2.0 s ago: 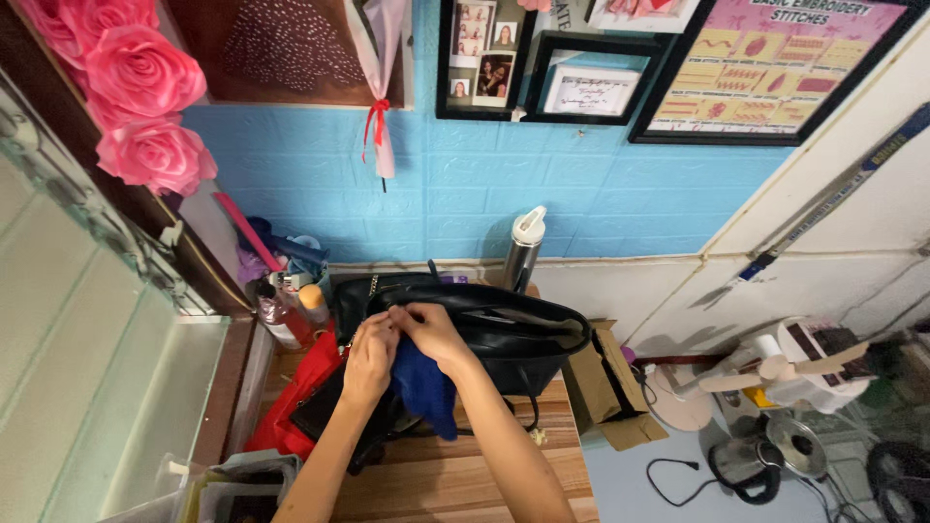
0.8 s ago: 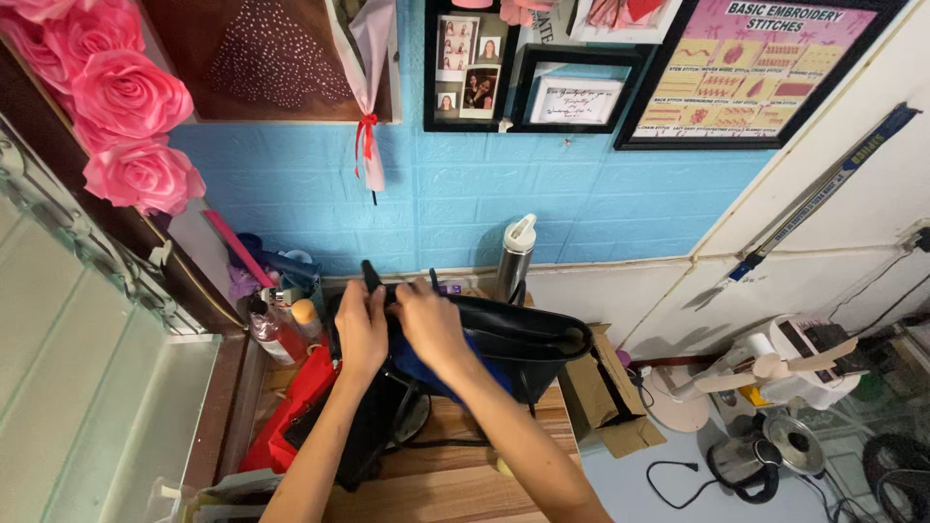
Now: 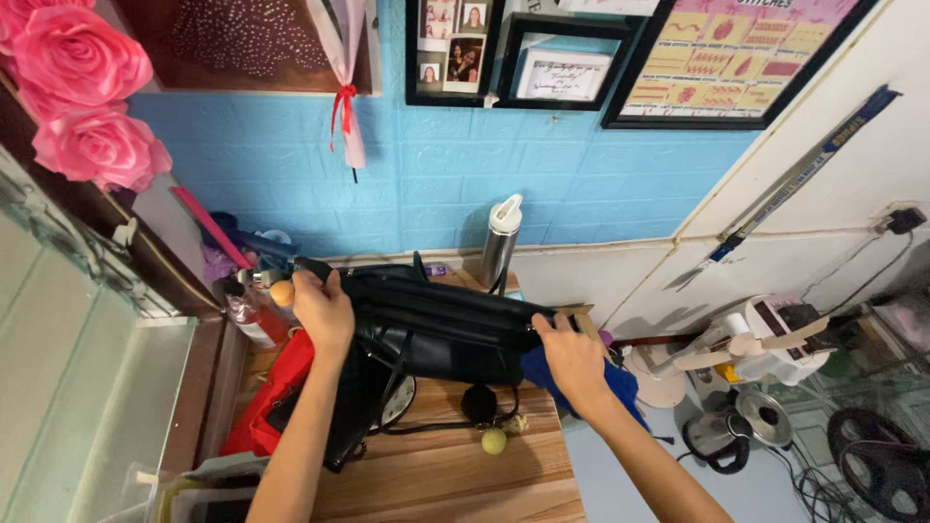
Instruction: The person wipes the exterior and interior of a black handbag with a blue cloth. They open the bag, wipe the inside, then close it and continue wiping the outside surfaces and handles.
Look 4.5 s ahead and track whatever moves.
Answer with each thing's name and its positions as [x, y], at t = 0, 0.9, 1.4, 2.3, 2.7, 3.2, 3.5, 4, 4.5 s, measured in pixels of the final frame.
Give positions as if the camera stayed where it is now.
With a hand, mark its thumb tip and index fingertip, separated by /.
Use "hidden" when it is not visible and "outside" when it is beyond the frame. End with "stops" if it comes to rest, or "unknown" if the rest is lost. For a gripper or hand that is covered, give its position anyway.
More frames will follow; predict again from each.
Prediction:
black leather handbag: [436, 328] [418, 337] [419, 329] [407, 335] [420, 349] [406, 342] [394, 349] stops
blue cloth: [589, 384] [512, 322] [509, 314] [533, 335] [406, 313] [509, 373] [500, 330] [466, 356] [430, 353]
left hand: [335, 272]/[318, 278] [359, 301]/[349, 299] [351, 296]/[339, 282] [342, 297]/[344, 275] [329, 311]/[334, 301] [341, 294]/[339, 285] [362, 307]/[361, 295] [363, 318]/[351, 299] [357, 320]/[351, 311]
right hand: [557, 337]/[545, 324] [460, 323]/[438, 313] [445, 294]/[429, 267] [500, 326]/[490, 293] [369, 305]/[363, 287] [504, 343]/[513, 321] [435, 314]/[436, 277] [469, 360]/[471, 327] [418, 312]/[424, 283]

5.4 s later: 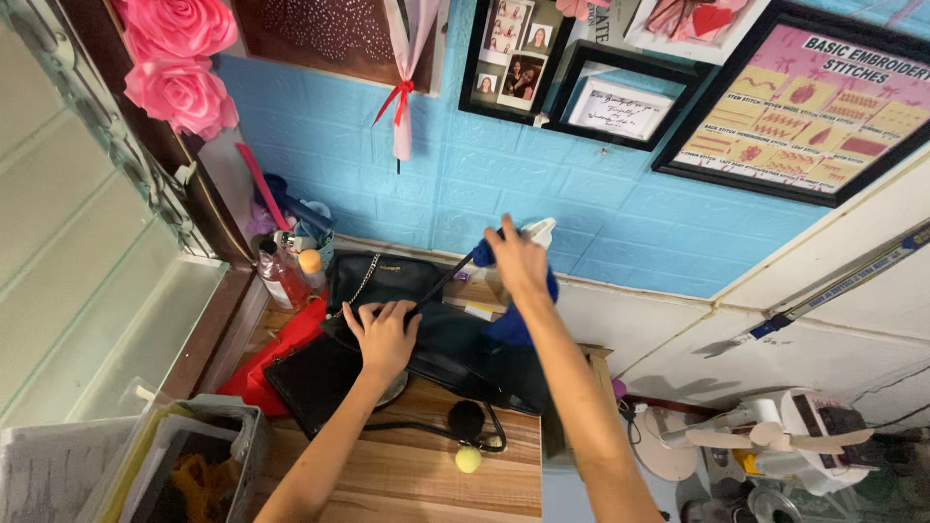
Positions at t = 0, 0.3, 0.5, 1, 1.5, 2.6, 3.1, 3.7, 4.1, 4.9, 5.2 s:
black leather handbag: [453, 349] [458, 354] [453, 351] [459, 348] [459, 361] [449, 351] [452, 355] [440, 331] [449, 344] [448, 335] [438, 334]
blue cloth: [511, 298] [503, 296] [484, 324] [503, 291] [480, 265] [492, 331] [473, 346] [495, 348] [436, 321] [536, 427] [462, 316]
left hand: [416, 319]/[410, 307] [458, 268]/[462, 250] [454, 268]/[460, 260] [436, 270]/[441, 257] [469, 269]/[451, 240] [427, 282]/[419, 287] [433, 308]/[437, 294] [415, 331]/[362, 325] [416, 331]/[416, 336] [415, 328]/[417, 333] [418, 325]/[408, 331]
right hand: [502, 257]/[486, 236] [493, 272]/[485, 229] [500, 252]/[508, 189] [507, 251]/[504, 220] [483, 250]/[495, 206] [478, 302]/[492, 252] [487, 315]/[501, 272] [518, 301]/[538, 267] [426, 320]/[418, 291] [516, 370]/[503, 349] [464, 322]/[453, 295]

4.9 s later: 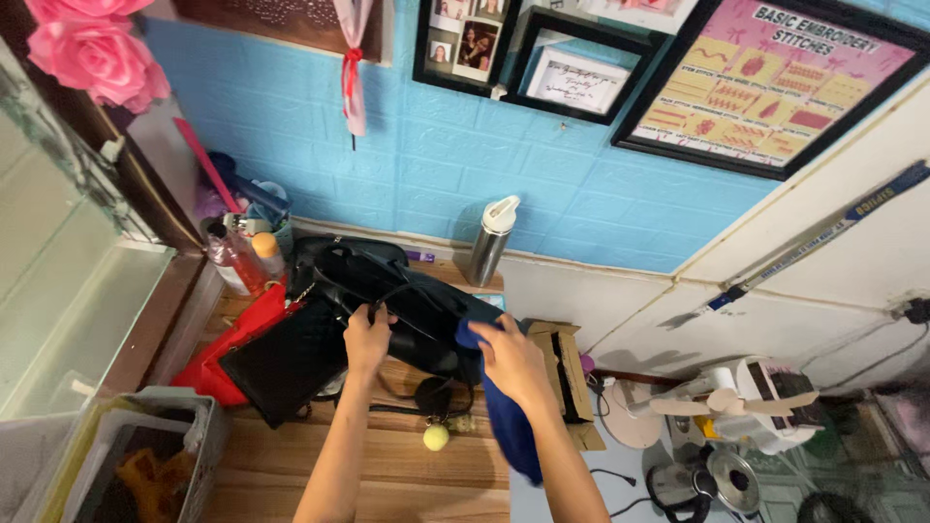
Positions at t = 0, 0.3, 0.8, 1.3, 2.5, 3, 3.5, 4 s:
black leather handbag: [416, 312] [407, 312] [424, 317] [415, 322] [429, 334] [419, 330] [428, 336] [411, 319]
blue cloth: [503, 400] [425, 290] [443, 358] [415, 310] [419, 324] [469, 338] [426, 347] [450, 346]
left hand: [382, 306]/[385, 312] [385, 304]/[375, 310] [369, 314]/[374, 305] [409, 305]/[418, 287] [422, 256]/[417, 244] [399, 259]/[401, 243] [419, 238]/[431, 228] [295, 239]/[287, 242]
right hand: [483, 344]/[470, 324] [428, 296]/[415, 269] [460, 370]/[432, 343] [423, 316]/[418, 268] [419, 284]/[444, 243] [460, 287]/[468, 255] [443, 305]/[465, 275] [468, 293]/[482, 282]

